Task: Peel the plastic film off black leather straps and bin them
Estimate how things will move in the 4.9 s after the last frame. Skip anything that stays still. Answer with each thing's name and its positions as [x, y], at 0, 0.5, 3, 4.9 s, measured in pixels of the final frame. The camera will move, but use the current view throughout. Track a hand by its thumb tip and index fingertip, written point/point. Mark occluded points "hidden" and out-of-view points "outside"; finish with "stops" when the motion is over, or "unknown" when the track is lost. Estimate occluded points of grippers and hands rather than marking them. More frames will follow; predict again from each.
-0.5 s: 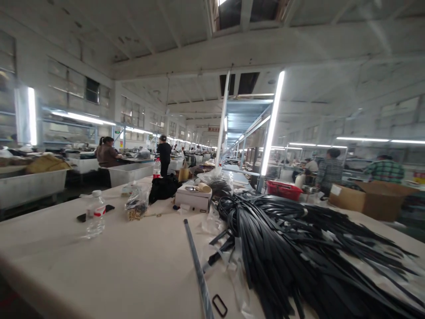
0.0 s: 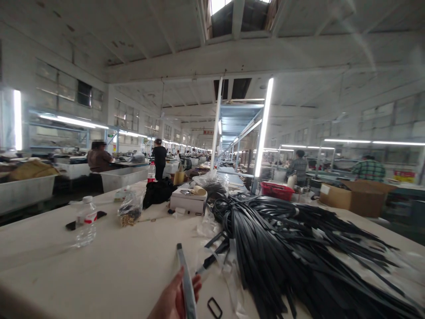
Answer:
black leather strap: [188, 288] outside hidden hidden
clear plastic film sleeve: [189, 292] outside hidden hidden
left hand: [188, 267]/[193, 269] outside unknown

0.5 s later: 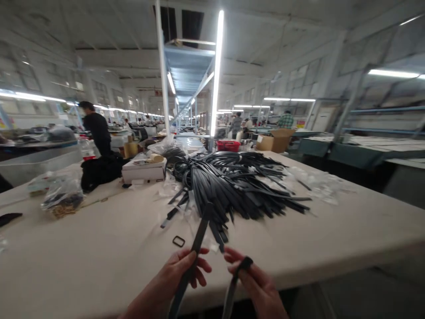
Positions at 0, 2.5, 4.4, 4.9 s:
left hand: [198, 250]/[207, 251] outside unknown

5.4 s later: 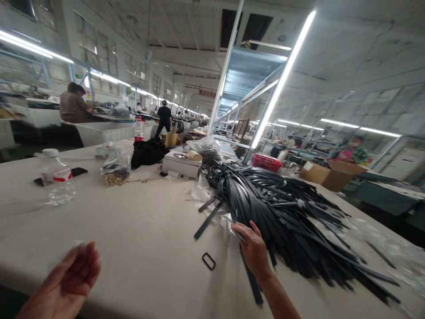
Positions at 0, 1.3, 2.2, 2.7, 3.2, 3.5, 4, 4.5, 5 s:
black leather strap: hidden [291, 211] [201, 301] outside outside outside outside outside outside
clear plastic film sleeve: [70, 253] [104, 301] outside outside outside outside outside outside outside
left hand: [77, 263]/[83, 247] [143, 289]/[142, 276] [136, 304]/[133, 309] outside outside outside outside outside outside
right hand: [240, 236]/[229, 230] [295, 211]/[285, 206] unknown

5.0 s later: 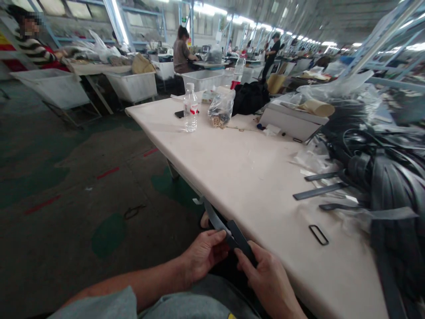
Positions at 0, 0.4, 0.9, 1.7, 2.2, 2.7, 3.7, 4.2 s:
black leather strap: [219, 225] [223, 231] [234, 242] [247, 272] [224, 274] [219, 237] outside outside
black leather strap: [242, 243] [244, 245] [264, 254] [308, 306] outside outside outside hidden
clear plastic film sleeve: [212, 215] [217, 224] [219, 224] [237, 252] [224, 274] [216, 263] outside outside
left hand: [225, 231]/[225, 233] [224, 233]/[224, 234] [225, 231]/[226, 232] [237, 253]/[239, 256] [190, 201]/[198, 199] [232, 211]/[234, 205] outside outside
right hand: [240, 251]/[245, 268] [241, 253]/[246, 271] [254, 257]/[254, 270] [254, 279]/[244, 260] outside unknown

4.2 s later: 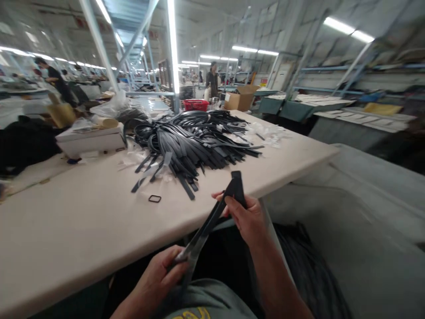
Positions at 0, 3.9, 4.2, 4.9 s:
black leather strap: [239, 193] hidden hidden [166, 207]
clear plastic film sleeve: hidden [149, 175] [150, 192] [168, 228]
left hand: [186, 259]/[189, 263] [147, 186]/[146, 192] [152, 209]/[152, 212] [178, 245]/[181, 249]

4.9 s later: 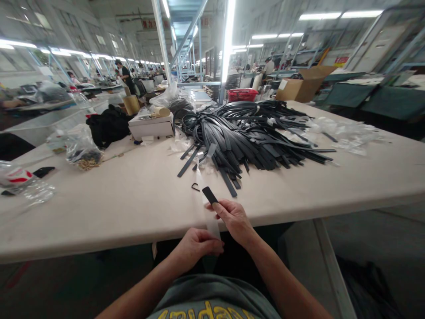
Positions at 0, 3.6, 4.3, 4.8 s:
black leather strap: [212, 200] [78, 301] [161, 251] [162, 254]
clear plastic film sleeve: [211, 222] [130, 271] [140, 257] [139, 252]
left hand: [221, 242]/[222, 246] [115, 278]/[122, 270] [134, 258]/[132, 262] [135, 252]/[133, 254]

